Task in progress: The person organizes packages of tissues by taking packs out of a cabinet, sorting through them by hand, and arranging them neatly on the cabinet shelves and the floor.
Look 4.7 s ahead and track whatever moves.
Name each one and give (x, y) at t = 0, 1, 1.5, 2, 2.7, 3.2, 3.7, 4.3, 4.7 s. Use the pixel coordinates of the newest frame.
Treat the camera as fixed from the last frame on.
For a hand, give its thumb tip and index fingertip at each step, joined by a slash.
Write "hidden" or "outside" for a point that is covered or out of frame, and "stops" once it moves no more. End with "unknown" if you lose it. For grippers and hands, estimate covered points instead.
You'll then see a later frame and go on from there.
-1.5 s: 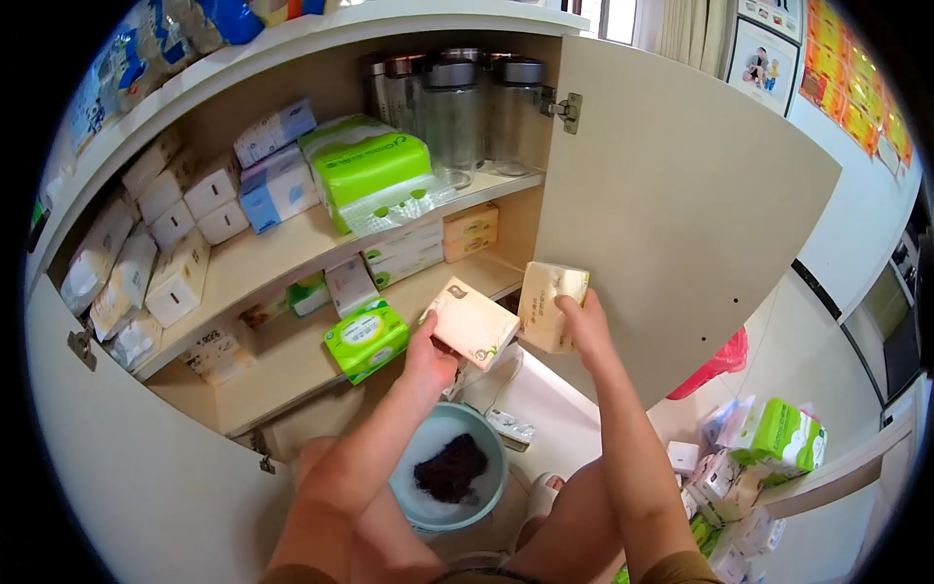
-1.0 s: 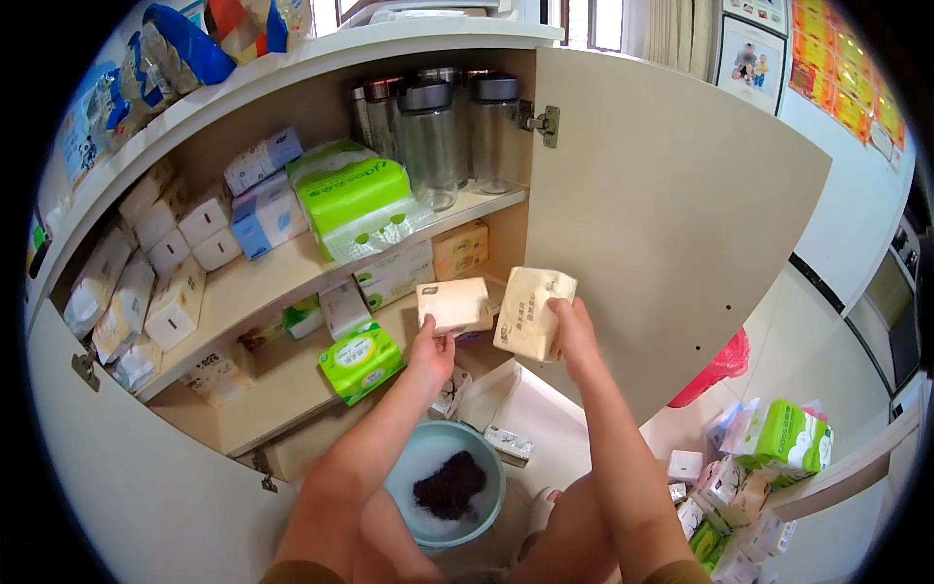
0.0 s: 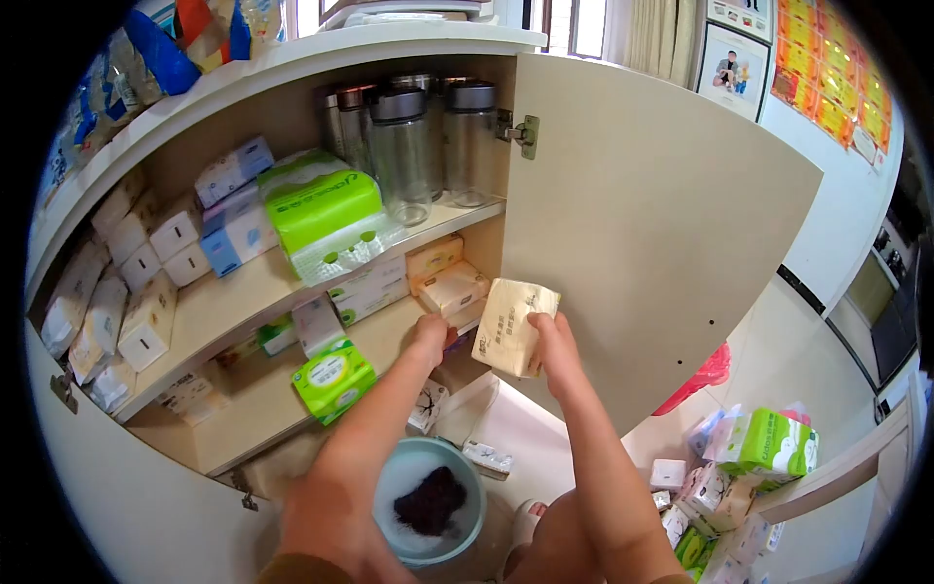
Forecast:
cream tissue pack with lettering: (514, 327) (344, 324) (200, 261) (157, 214) (167, 198) stops
left hand: (447, 315)/(452, 316) (320, 343)/(305, 316) (182, 349)/(190, 321) (178, 353)/(178, 336) (193, 353)/(191, 337) (280, 346)/(276, 331) (395, 361)/(394, 343) (407, 383)/(407, 366) (420, 384)/(420, 369)
right hand: (537, 311)/(535, 309) (390, 377)/(393, 335) (236, 270)/(243, 256) (167, 197)/(181, 197) (174, 236)/(177, 205) (332, 357)/(321, 345) (445, 373)/(440, 358) (505, 365)/(502, 346) (463, 376)/(464, 362)

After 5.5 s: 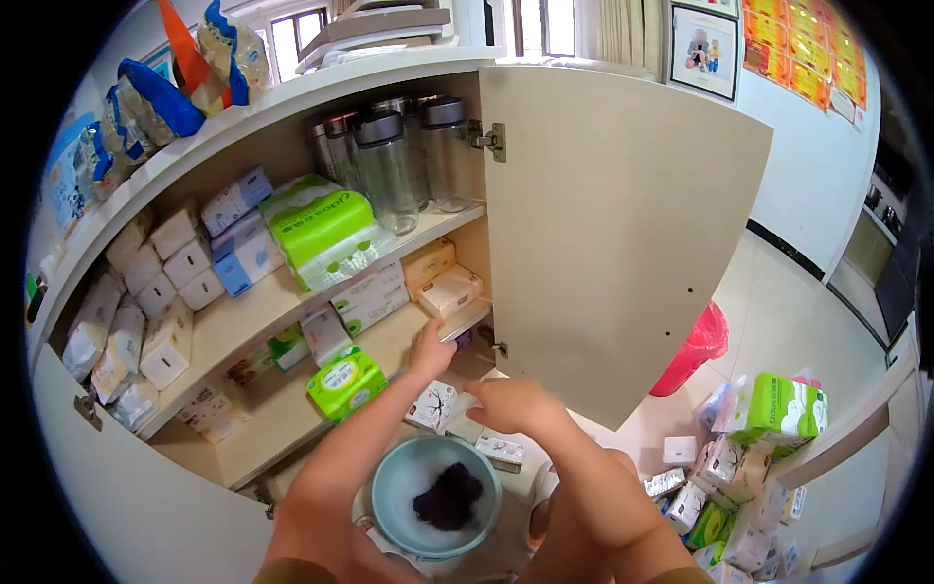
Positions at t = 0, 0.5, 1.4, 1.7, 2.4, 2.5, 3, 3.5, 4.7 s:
peach and white Face tissue pack: hidden hidden hidden hidden hidden hidden (785, 572) (785, 572) (750, 582)
left hand: (453, 340)/(439, 322) (453, 307)/(425, 284) (468, 307)/(443, 287) (459, 313)/(449, 296) (517, 372)/(510, 354) (557, 376)/(553, 358) (690, 436)/(689, 422) (703, 465)/(703, 457) (699, 491)/(701, 485)

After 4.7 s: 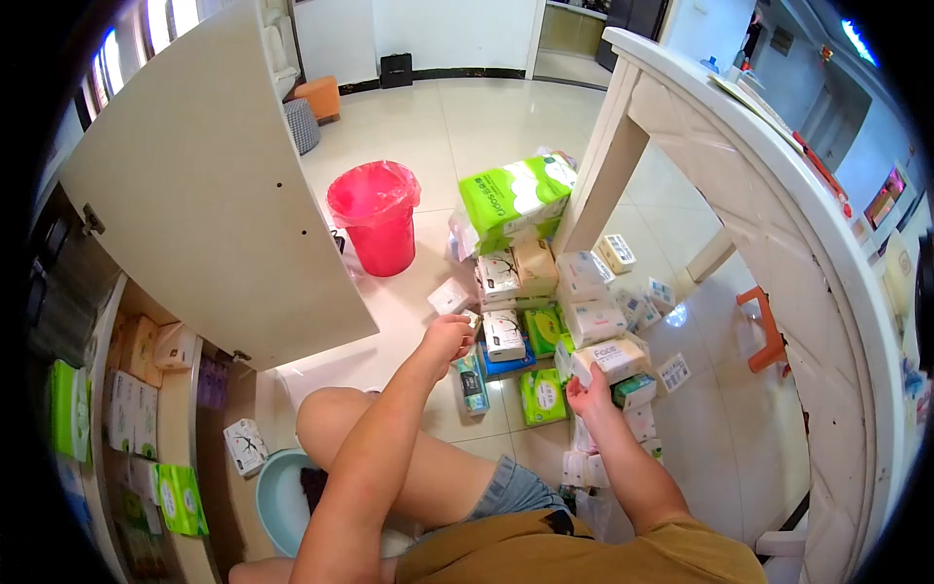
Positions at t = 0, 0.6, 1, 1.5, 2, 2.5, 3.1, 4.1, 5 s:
peach and white Face tissue pack: (610, 361) (501, 352) (365, 383) (196, 468) (151, 507) (173, 553) outside hidden hidden
left hand: (472, 325)/(472, 318) (459, 321)/(458, 319) (421, 361)/(418, 320) (250, 419)/(247, 380) (142, 522)/(141, 511) (185, 576)/(188, 566) unknown
right hand: (595, 355)/(580, 364) (513, 370)/(507, 373) (446, 381)/(441, 372) (292, 357)/(291, 327) (144, 471)/(155, 470) (162, 527)/(168, 527) outside outside (190, 410)/(184, 407)

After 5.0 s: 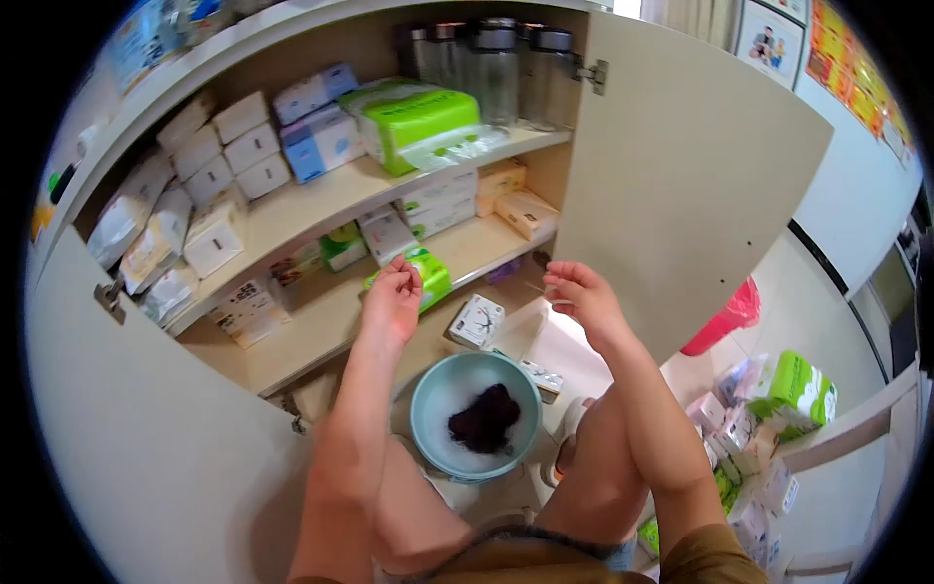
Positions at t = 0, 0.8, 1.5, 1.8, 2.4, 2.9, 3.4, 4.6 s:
blue-green floral Face tissue pack: (651, 473) (651, 473) (654, 470) (654, 469) (683, 437) (673, 332) (468, 223) (311, 275)
left hand: (404, 269)/(401, 254) (728, 349)/(734, 341) (705, 430)/(705, 423) (693, 419)/(694, 414) (692, 404)/(676, 390) (665, 312)/(652, 292) (440, 235)/(423, 229) (252, 296)/(225, 272)
right hand: (559, 276)/(549, 266) (673, 405)/(672, 392) (639, 484)/(661, 487) (633, 476)/(657, 482) (687, 460)/(686, 452) (712, 348)/(703, 328) (508, 224)/(509, 203) (334, 265)/(336, 245)

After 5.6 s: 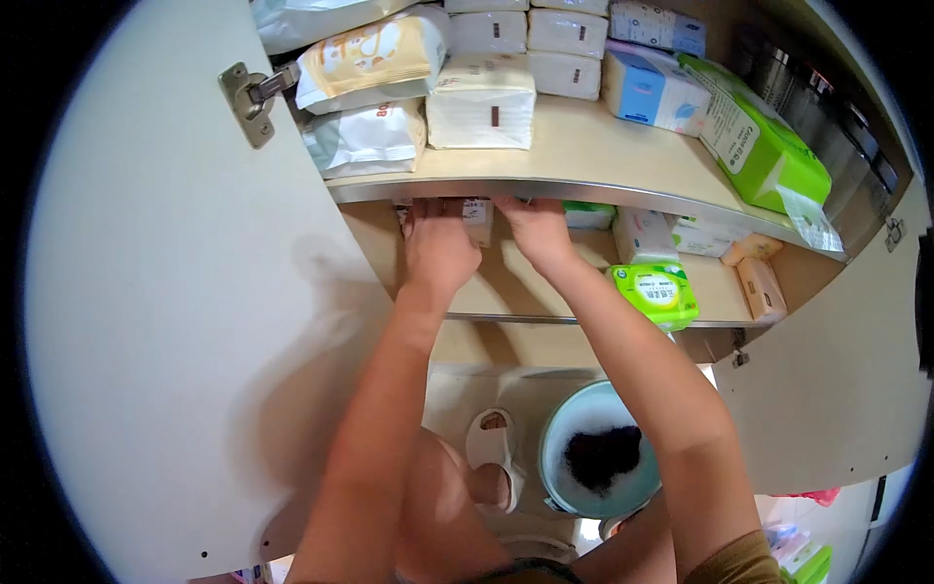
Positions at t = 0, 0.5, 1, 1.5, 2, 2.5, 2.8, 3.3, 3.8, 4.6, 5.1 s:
left hand: (463, 232)/(450, 197) (465, 227)/(448, 194) (446, 243)/(428, 220) (432, 226)/(416, 224) (574, 296)/(570, 230) (728, 376)/(745, 322) (658, 258)/(656, 213) (556, 183)/(559, 158) (718, 344)/(738, 334) outside outside
right hand: (491, 188)/(502, 164) (452, 172)/(462, 145) unknown

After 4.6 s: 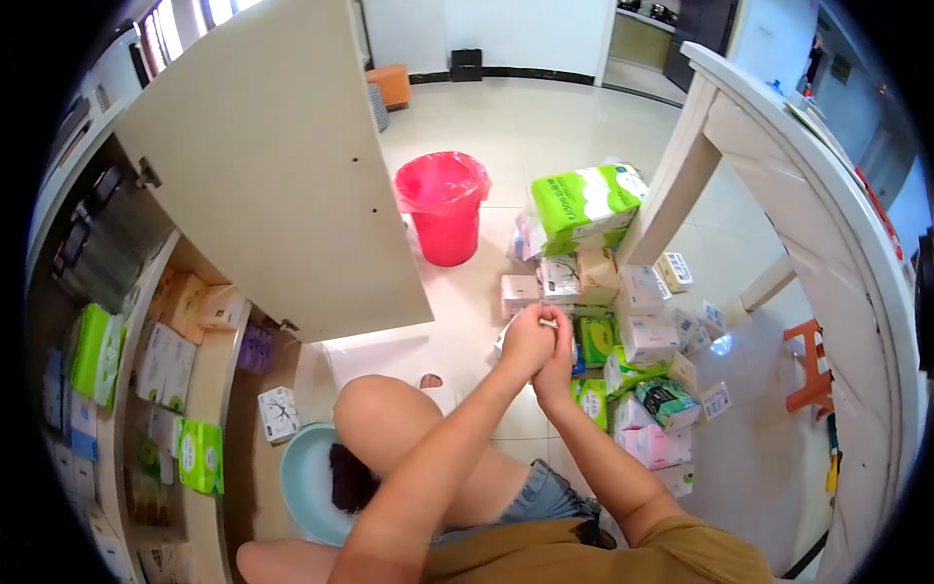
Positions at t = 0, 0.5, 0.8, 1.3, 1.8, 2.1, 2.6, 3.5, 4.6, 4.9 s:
white tissue pack with blue and pink print: (648, 337) (648, 337) (646, 336) (643, 340) (623, 346) (599, 351) (566, 347) (551, 344) (275, 335) (217, 395)
white tissue pack with blue and pink print: (642, 288) (642, 288) (642, 288) (642, 288) (642, 288) (642, 288) (642, 288) (634, 307) (324, 272) (233, 334)
left hand: (539, 325)/(545, 318) (565, 368)/(574, 358) (566, 366)/(570, 357) (573, 368)/(576, 360) (572, 367)/(573, 359) (569, 363)/(554, 351) (565, 342)/(540, 338) (546, 337)/(520, 338) (277, 325)/(256, 330) (209, 384)/(203, 389)
right hand: (529, 334)/(547, 307) (640, 349)/(660, 336) (661, 328)/(676, 336) (654, 337)/(654, 339) (631, 342)/(634, 343) (615, 348)/(622, 344) (604, 328)/(609, 321) (632, 322)/(660, 307) (352, 288)/(345, 249) (246, 334)/(245, 308)

